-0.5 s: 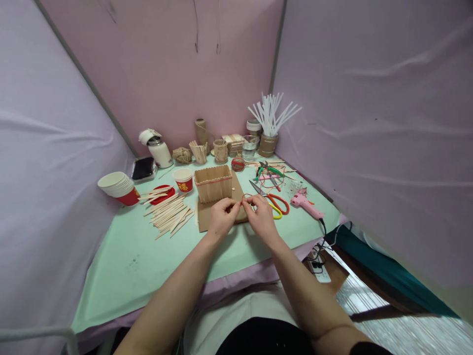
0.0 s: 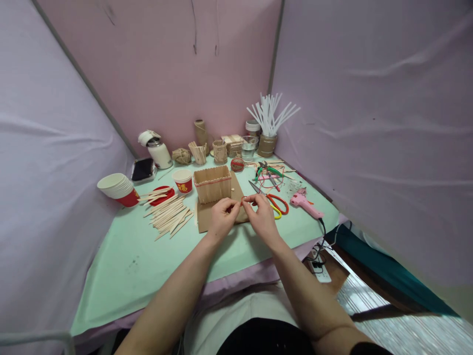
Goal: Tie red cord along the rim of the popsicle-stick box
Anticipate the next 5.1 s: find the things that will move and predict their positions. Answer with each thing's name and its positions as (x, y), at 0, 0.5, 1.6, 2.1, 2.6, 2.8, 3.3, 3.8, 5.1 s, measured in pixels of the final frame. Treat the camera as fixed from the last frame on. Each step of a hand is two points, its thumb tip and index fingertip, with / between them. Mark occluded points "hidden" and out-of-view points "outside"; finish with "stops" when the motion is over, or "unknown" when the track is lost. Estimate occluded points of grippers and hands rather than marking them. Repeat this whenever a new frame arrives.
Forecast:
short length of red cord: (242, 200) (243, 198) (244, 199) (242, 200) (233, 213) (239, 202) (233, 211) (237, 206) (242, 202)
right hand: (246, 202)/(245, 203) (245, 202)/(244, 203) (246, 201)/(245, 204) (244, 204)/(244, 208) (240, 206)/(239, 207) (240, 204)/(240, 204) (239, 206)/(237, 207) (239, 204)/(239, 204) (246, 198)/(245, 201)

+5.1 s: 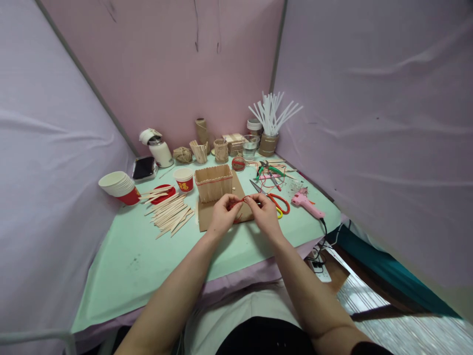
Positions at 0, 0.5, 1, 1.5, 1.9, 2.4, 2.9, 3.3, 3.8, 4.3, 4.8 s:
left hand: (242, 202)/(239, 202) (243, 202)/(242, 204) (244, 206)/(241, 210) (243, 202)/(243, 208) (246, 204)/(243, 208) (246, 206)/(243, 208) (246, 205)/(241, 212) (246, 205)/(245, 207) (244, 203)/(244, 207) stops

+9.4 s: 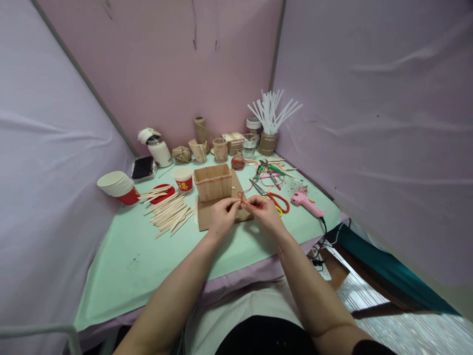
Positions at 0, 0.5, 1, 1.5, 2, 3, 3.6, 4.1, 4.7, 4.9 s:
short length of red cord: (242, 200) (244, 200) (246, 203) (245, 207) (246, 210) (245, 203) (248, 204) (253, 209) (255, 212) (247, 212)
left hand: (240, 202)/(243, 204) (243, 202)/(244, 202) (244, 204)/(247, 204) (245, 205)/(246, 209) (248, 209)/(248, 214) (246, 203)/(245, 210) (248, 208)/(251, 209) (256, 221)/(253, 217) (252, 220)/(256, 219) (247, 204)/(251, 207)
right hand: (244, 203)/(246, 206) (247, 200)/(247, 201) (255, 201)/(245, 192) (252, 202)/(246, 198) (257, 195)/(257, 198) (251, 197)/(250, 201) (250, 197)/(250, 199) (262, 191)/(264, 193) (264, 191)/(266, 193) (251, 198)/(254, 199)

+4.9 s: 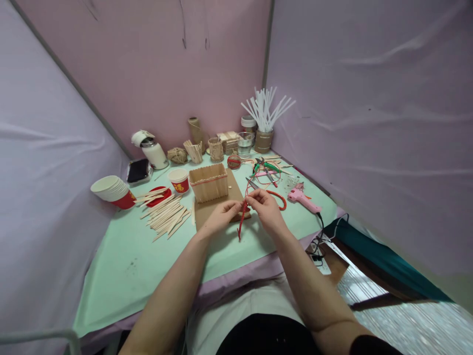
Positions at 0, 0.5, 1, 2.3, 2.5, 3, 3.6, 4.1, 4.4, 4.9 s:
short length of red cord: (243, 212) (239, 203) (240, 201) (240, 198) (232, 211) (237, 200) stops
left hand: (243, 204)/(247, 207) (242, 203)/(241, 206) (241, 204)/(241, 205) (238, 202)/(239, 204) (235, 205)/(233, 208) (238, 202)/(237, 205) (240, 204)/(239, 208) (237, 201)/(238, 202) (236, 202)/(238, 205) (238, 199)/(240, 208)
right hand: (247, 197)/(250, 198) (242, 198)/(243, 199) (242, 197)/(242, 200) (242, 200)/(241, 203) (237, 205)/(235, 206) (239, 201)/(240, 202) (250, 193)/(250, 197) (241, 198)/(243, 201) (242, 200)/(244, 203) (247, 195)/(249, 200)

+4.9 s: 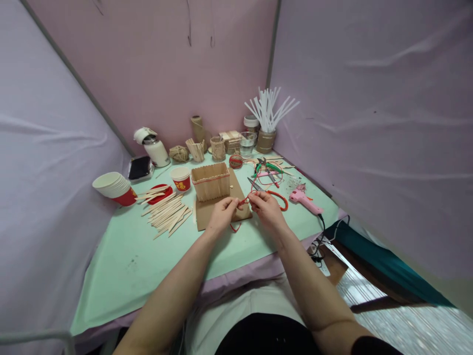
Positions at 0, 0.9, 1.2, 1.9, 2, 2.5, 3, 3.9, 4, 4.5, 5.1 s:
right hand: (249, 195)/(251, 200) (250, 197)/(249, 200) (252, 198)/(250, 196) (249, 202)/(239, 195) (247, 201)/(240, 197) (247, 197)/(246, 200) (248, 197)/(247, 200) (249, 196)/(249, 201) (248, 196)/(249, 201) (245, 202)/(246, 194) (247, 199)/(244, 201)

